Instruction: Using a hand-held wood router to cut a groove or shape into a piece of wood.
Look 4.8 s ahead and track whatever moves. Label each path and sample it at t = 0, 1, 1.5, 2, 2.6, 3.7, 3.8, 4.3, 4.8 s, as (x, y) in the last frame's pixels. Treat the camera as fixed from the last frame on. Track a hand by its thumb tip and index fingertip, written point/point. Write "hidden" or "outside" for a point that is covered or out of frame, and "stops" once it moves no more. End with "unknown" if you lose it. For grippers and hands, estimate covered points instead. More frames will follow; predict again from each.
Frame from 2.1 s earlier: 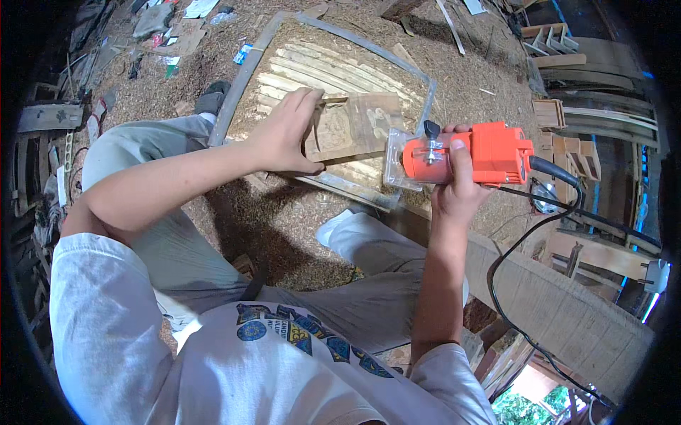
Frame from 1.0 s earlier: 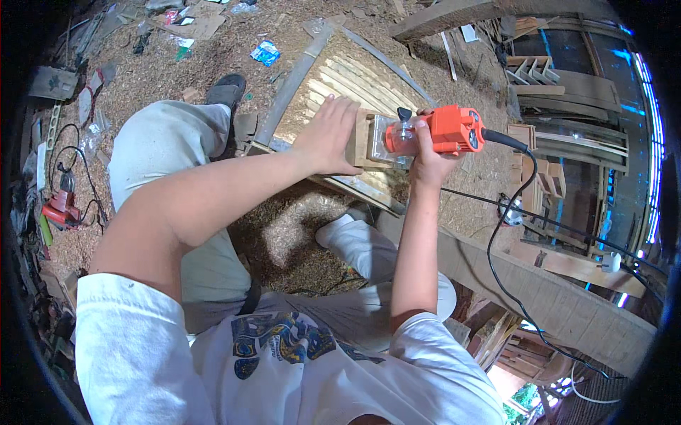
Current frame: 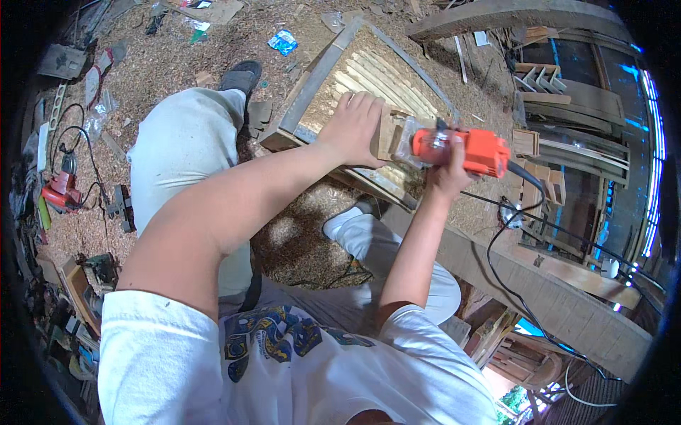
orange hand-held wood router: (460, 149) (451, 136) (455, 131) (454, 132) (453, 138) (454, 130) (455, 129) (453, 116) (454, 113)
right hand: (454, 134)/(474, 131) (442, 122)/(464, 120) (443, 118)/(464, 114) (443, 121)/(460, 114) (442, 128)/(460, 120) (443, 116)/(465, 115) (443, 114)/(467, 113) (442, 103)/(468, 103) (443, 98)/(467, 97)

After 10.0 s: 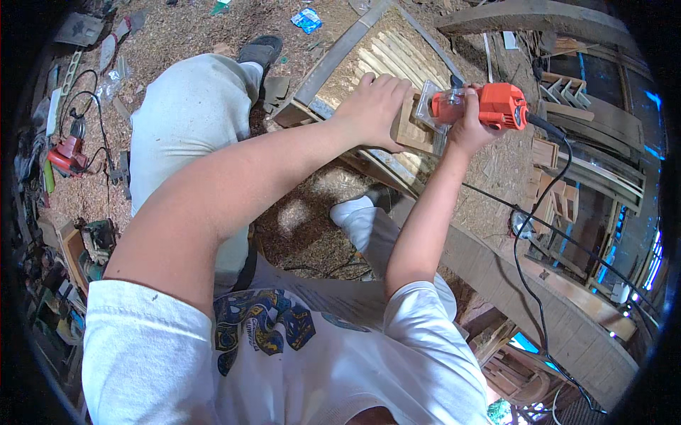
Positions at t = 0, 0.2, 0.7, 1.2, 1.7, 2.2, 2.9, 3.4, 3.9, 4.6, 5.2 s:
orange hand-held wood router: (479, 105) (477, 103) (478, 106) (478, 106) (478, 105) (479, 107) (477, 107) (478, 105) (508, 137) (481, 117) (481, 107)
right hand: (467, 88)/(497, 94) (468, 89)/(490, 91) (469, 89)/(498, 94) (467, 88)/(494, 92) (469, 88)/(492, 91) (469, 90)/(496, 96) (469, 90)/(494, 95) (470, 88)/(493, 91) (507, 122)/(517, 123) (475, 99)/(497, 105) (475, 89)/(501, 98)

